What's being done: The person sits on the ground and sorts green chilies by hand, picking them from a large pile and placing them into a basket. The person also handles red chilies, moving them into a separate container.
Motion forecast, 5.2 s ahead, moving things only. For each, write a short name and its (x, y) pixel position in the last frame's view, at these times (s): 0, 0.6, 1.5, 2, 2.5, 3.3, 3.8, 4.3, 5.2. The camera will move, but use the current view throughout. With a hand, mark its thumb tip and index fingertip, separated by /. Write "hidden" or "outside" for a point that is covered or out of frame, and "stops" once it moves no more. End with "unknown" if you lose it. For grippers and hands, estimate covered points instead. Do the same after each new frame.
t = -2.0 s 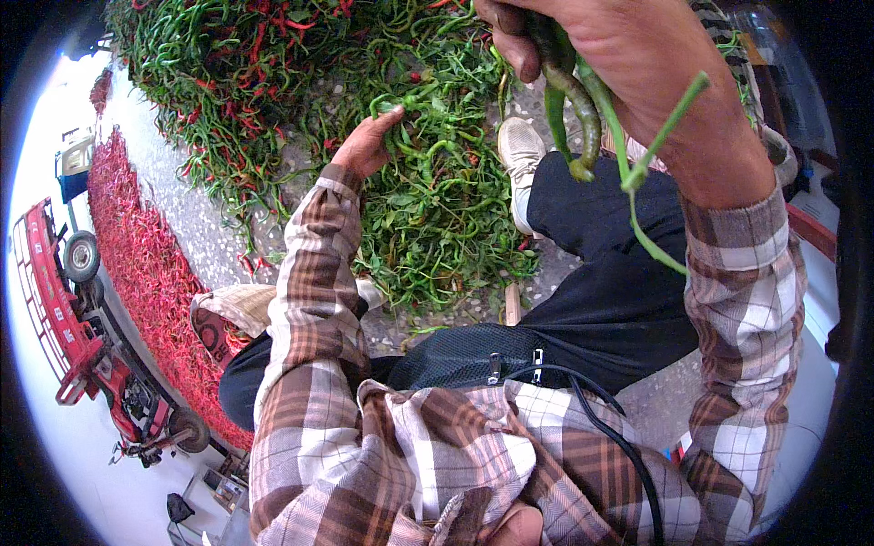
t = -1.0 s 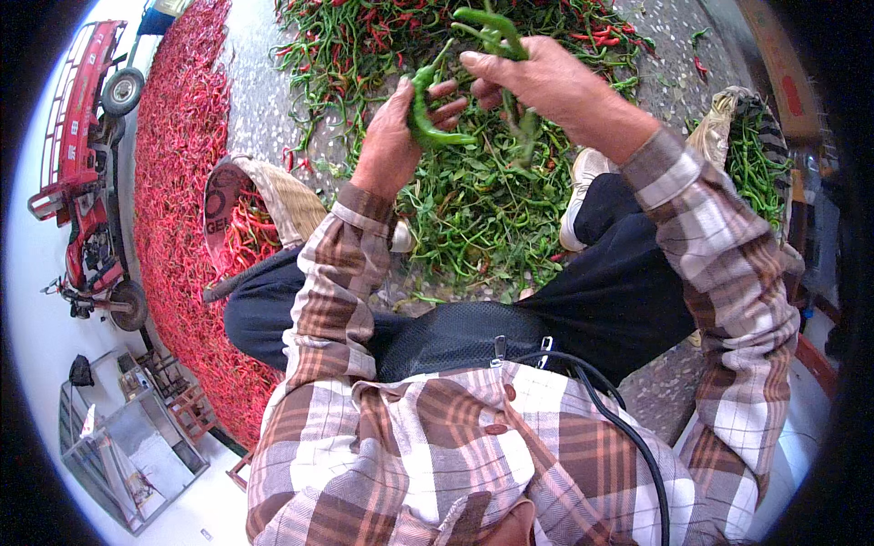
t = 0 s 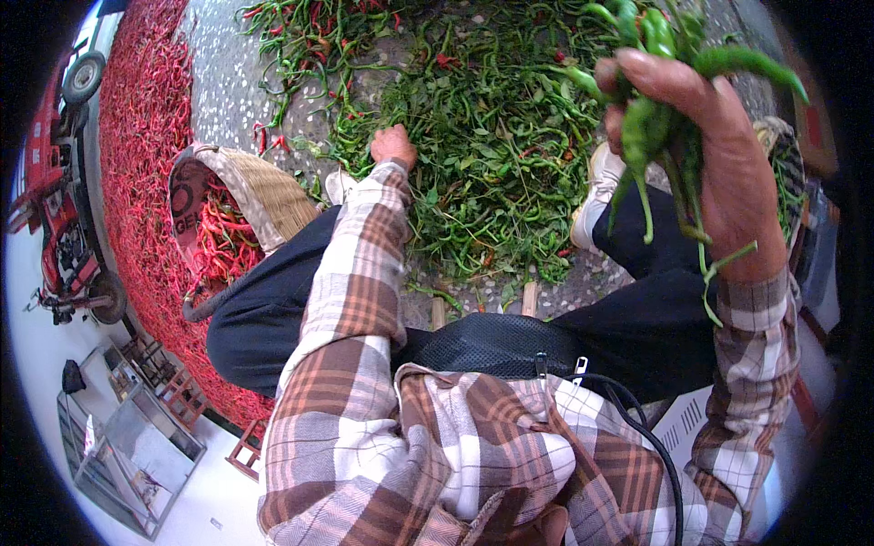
bunch of green chilies: (658, 106) (631, 79) (651, 133) (618, 132) (535, 81) (579, 57) (644, 76) (639, 127) hidden
pair of green chilies: hidden (395, 99) (402, 89) (349, 90) (477, 48) hidden hidden hidden hidden
left hand: (403, 144)/(399, 139) (394, 139)/(400, 121) (406, 112)/(414, 109) (345, 105)/(365, 74) (488, 141)/(485, 19) (453, 91)/(460, 46) (439, 49)/outside (484, 67)/(496, 56) (405, 125)/(387, 102)
right hand: (651, 65)/(612, 59) (612, 48)/(583, 58) (621, 97)/(595, 63) (583, 116)/(563, 111) (505, 113)/(489, 87) (587, 47)/(535, 47) (657, 94)/(580, 66) (652, 146)/(582, 116) (778, 217)/(788, 198)

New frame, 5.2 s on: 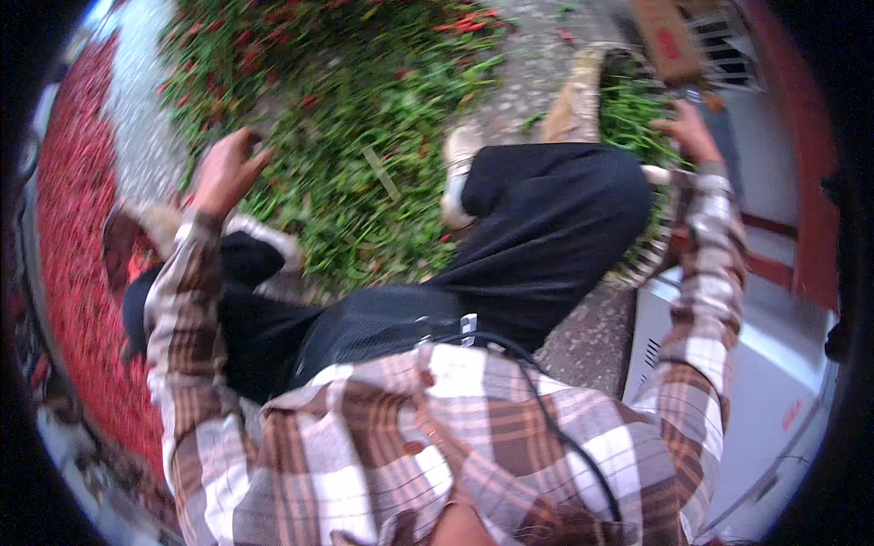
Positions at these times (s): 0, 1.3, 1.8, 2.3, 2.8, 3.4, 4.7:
shriveled orange-red chili: hidden hidden (338, 194) (338, 194) (336, 193) (333, 191) (364, 262)
left hand: (266, 151)/(253, 138) (362, 147)/(371, 123) (286, 226)/(282, 221) (324, 158)/(327, 157) (334, 204)/(321, 204) (350, 214)/(360, 201) (312, 182)/(310, 182)
right hand: (648, 123)/(656, 105) (482, 32)/(495, 15) (408, 52)/(430, 41) (419, 67)/(455, 62) (409, 71)/(451, 67) (366, 199)/(364, 178) (334, 97)/(395, 120)

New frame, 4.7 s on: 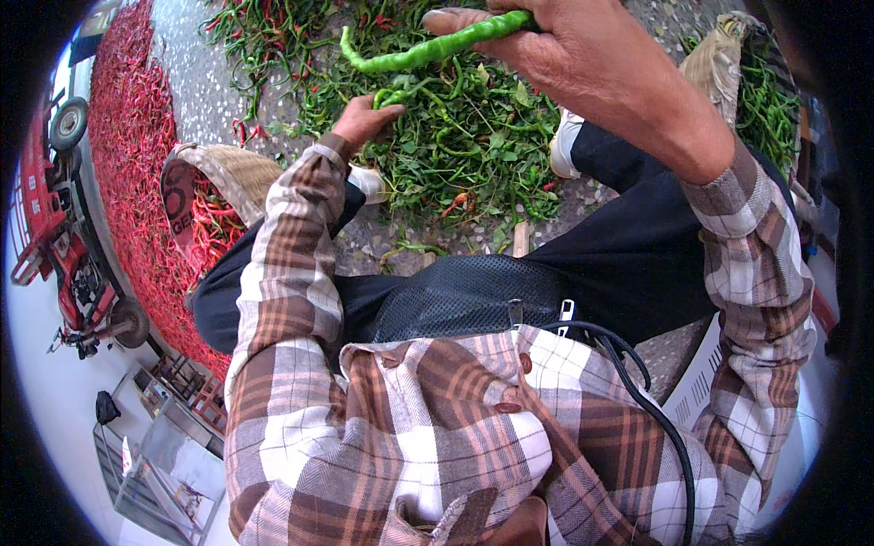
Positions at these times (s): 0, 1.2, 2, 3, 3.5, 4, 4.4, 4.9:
bunch of long green chilies: (437, 48) (427, 1) (472, 85) outside outside outside (533, 19) outside
curled green chilies: (395, 96) (346, 84) (367, 48) hidden hidden hidden hidden hidden
left hand: (401, 110)/(399, 110) (364, 92)/(366, 78) (389, 40)/(424, 17) (461, 80)/(444, 71) (393, 70)/(400, 72) (438, 82)/(431, 52) (417, 83)/(409, 53) (411, 164)/(407, 190)
right hand: (443, 27)/(529, 66) (446, 16)/(488, 54) (411, 66)/(417, 102) outside outside (464, 14)/(467, 17) outside outside

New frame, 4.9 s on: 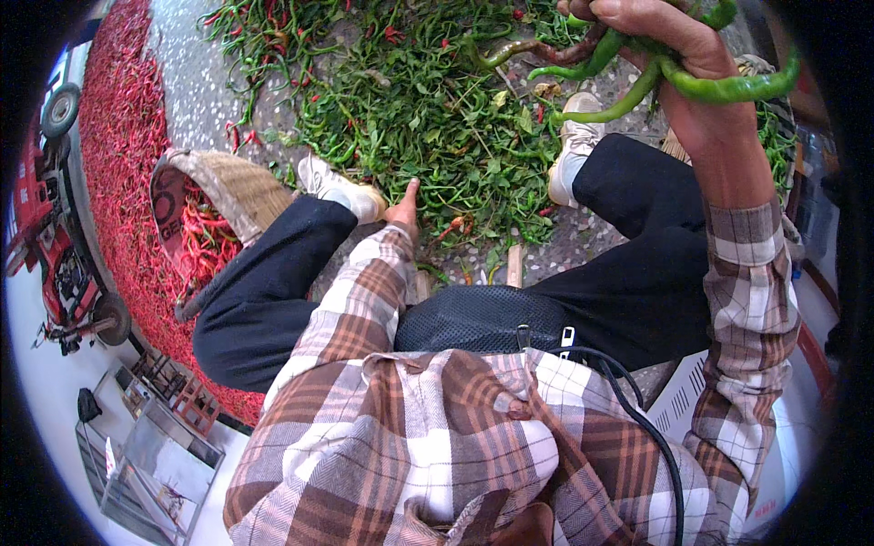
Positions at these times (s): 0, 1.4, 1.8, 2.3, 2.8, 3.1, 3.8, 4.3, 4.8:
bunch of long green chilies: (649, 61) (712, 90) (719, 95) (702, 98) (684, 109) (681, 109) (675, 114) (676, 119) (675, 109)
handful of green chilies: hidden hidden hidden hidden hidden (394, 108) (423, 91) hidden hidden
left hand: (409, 180)/(401, 204) (399, 117)/(391, 102) (437, 114)/(428, 108) (409, 68)/(398, 65) (428, 125)/(402, 126) (407, 118)/(407, 116) (430, 114)/(425, 109) (402, 113)/(379, 115) (388, 116)/(383, 127)

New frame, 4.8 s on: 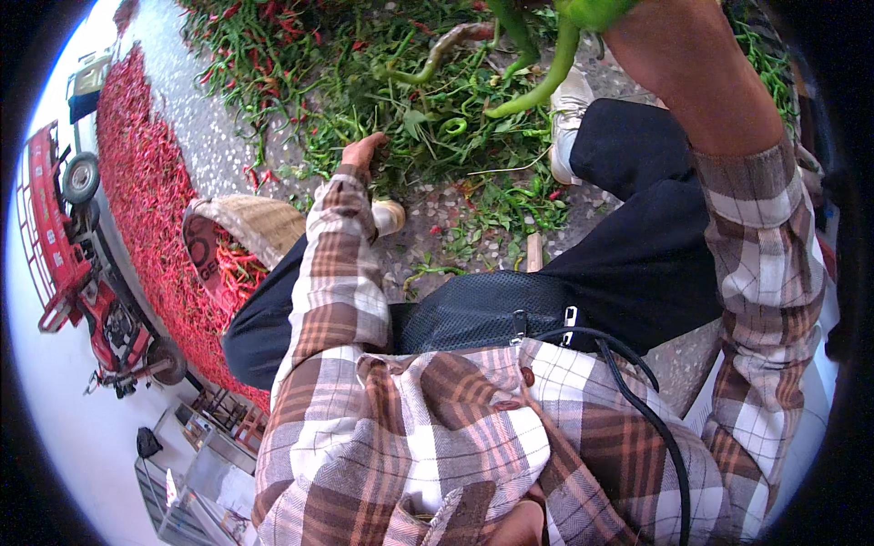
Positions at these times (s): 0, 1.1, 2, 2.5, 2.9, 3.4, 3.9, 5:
bunch of long green chilies: (535, 41) outside (193, 17) (216, 52) (257, 16) outside outside hidden
handful of green chilies: hidden (208, 98) (106, 115) hidden hidden hidden hidden hidden
left hand: (382, 133)/(381, 145) (208, 125)/(217, 90) (122, 132)/(123, 97) (272, 120)/(227, 84) (297, 108)/(221, 48) (83, 144)/(98, 85) (203, 105)/(220, 108) (306, 124)/(281, 88)
right hand: outside (322, 27)/(300, 10) (144, 5)/outside (201, 96)/(198, 71) (249, 13)/(238, 13) outside unknown

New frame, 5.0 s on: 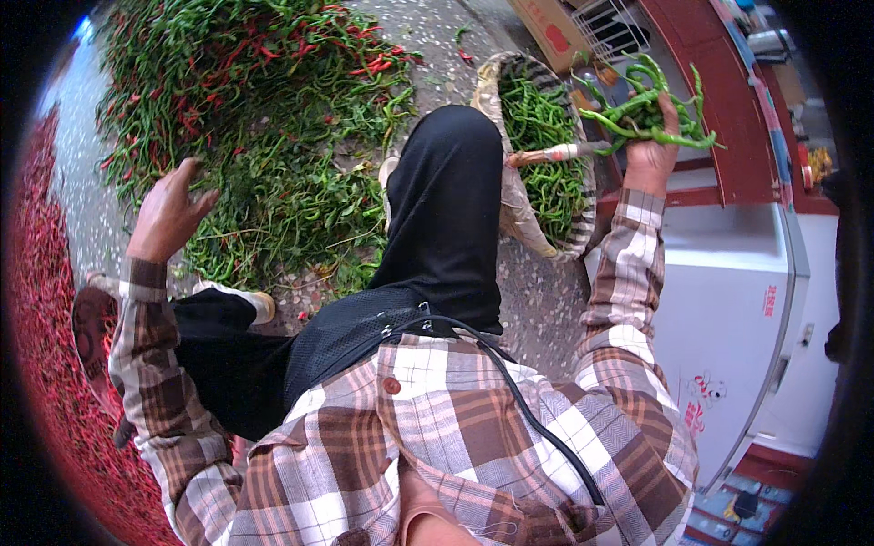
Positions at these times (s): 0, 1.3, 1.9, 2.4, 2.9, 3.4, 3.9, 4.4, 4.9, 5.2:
long stem with green chilies: hidden hidden hidden hidden hidden hidden (225, 150) (214, 134) (204, 114) (188, 118)
left hand: (209, 193)/(195, 160) (324, 230)/(325, 218) (252, 201)/(253, 181) (267, 221)/(267, 212) (276, 205)/(265, 207) (297, 188)/(281, 184) (234, 175)/(233, 151) (214, 179)/(208, 154) (219, 127)/(212, 110) (187, 118)/(183, 97)
right hand: (664, 95)/(654, 84) (330, 81)/(345, 72) (356, 69)/(378, 65) (357, 76)/(376, 72) (360, 74)/(371, 76) (353, 93)/(355, 85) (303, 138)/(305, 114) (287, 195)/(281, 195) (209, 136)/(222, 142) (214, 154)/(215, 151)

